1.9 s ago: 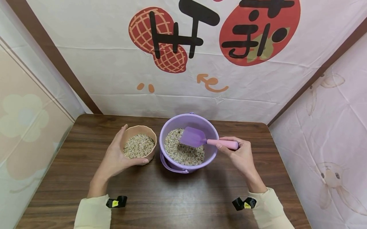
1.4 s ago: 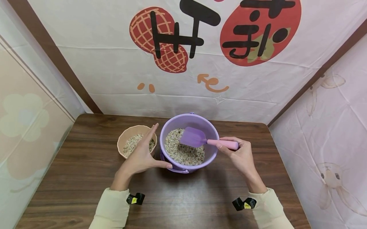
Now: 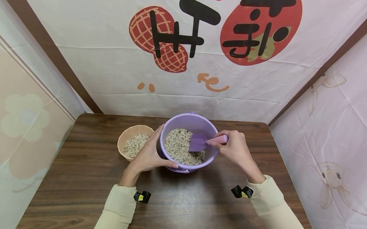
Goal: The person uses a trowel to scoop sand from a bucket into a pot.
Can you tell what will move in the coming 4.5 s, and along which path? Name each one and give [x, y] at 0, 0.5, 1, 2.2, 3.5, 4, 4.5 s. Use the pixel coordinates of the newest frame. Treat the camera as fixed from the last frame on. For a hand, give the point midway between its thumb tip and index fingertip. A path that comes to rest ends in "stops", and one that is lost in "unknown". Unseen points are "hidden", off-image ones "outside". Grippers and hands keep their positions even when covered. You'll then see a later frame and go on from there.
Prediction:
purple trowel with pink handle: [206, 142] [201, 142] [194, 140] [200, 136] [206, 139] stops
left hand: [165, 144] [164, 144] [165, 144] [165, 143] [161, 142] [139, 140] [123, 143]
right hand: [205, 141] [200, 140] [192, 139] [207, 137] [214, 142] stops

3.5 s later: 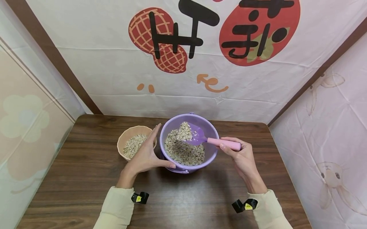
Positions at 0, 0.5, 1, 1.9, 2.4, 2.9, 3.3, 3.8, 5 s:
purple trowel with pink handle: [206, 139] [206, 139] [204, 140] [182, 130] [174, 127] [173, 127] [171, 126] [170, 126] [166, 132]
left hand: [160, 143] [139, 140] [123, 144] stops
right hand: [213, 142] [212, 142] [211, 142] [189, 130] [178, 125] [175, 124] [173, 124] [171, 124] [165, 130]

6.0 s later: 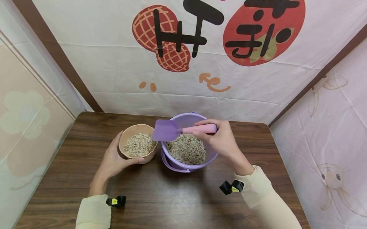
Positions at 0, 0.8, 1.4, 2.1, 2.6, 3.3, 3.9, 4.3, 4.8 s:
purple trowel with pink handle: [181, 130] [204, 142] [207, 146] [207, 146] [207, 146] [210, 145] [209, 143] [206, 148] [203, 149]
left hand: [126, 143] [126, 143] [125, 143] [137, 139] [160, 144] unknown
right hand: [186, 130] [210, 143] [212, 147] [212, 147] [212, 147] [212, 146] [207, 142] [203, 146] [200, 147]

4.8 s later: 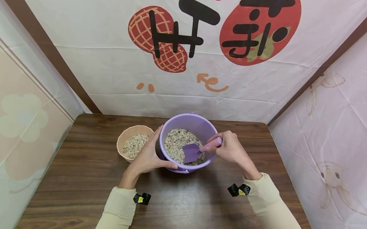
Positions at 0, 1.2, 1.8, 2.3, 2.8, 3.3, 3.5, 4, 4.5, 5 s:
purple trowel with pink handle: [201, 149] [193, 144] [192, 143] [191, 142] [192, 139] [198, 137] [202, 137] [205, 138] stops
right hand: [198, 147] [193, 142] [193, 142] [193, 141] [197, 139] [205, 138] [209, 138] [212, 140] stops

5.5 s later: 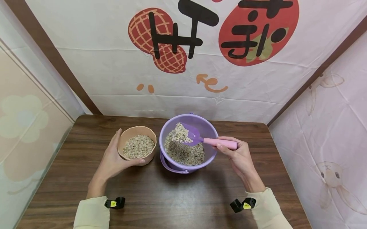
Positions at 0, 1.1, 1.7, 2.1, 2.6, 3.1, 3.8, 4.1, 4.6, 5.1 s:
purple trowel with pink handle: [202, 140] [173, 139] [155, 138] [152, 138] [152, 139] [159, 134] [165, 127] [165, 126] [165, 125] [171, 124]
right hand: [210, 141] [180, 139] [159, 137] [153, 137] [153, 137] [154, 133] [161, 126] [162, 126] [162, 125] [172, 124]

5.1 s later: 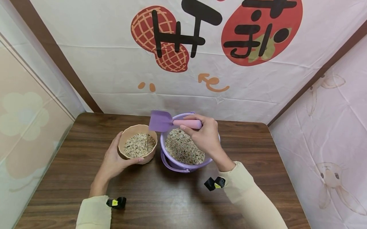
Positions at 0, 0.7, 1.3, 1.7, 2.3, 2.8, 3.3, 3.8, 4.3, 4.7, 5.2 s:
purple trowel with pink handle: [173, 123] [194, 128] [206, 140] [207, 143] [207, 143] [208, 143] [207, 144] [207, 146] [205, 144] [201, 143] [195, 141]
right hand: [174, 123] [199, 130] [210, 142] [211, 144] [212, 145] [212, 146] [211, 146] [206, 145] [202, 144] [197, 142] [193, 139]

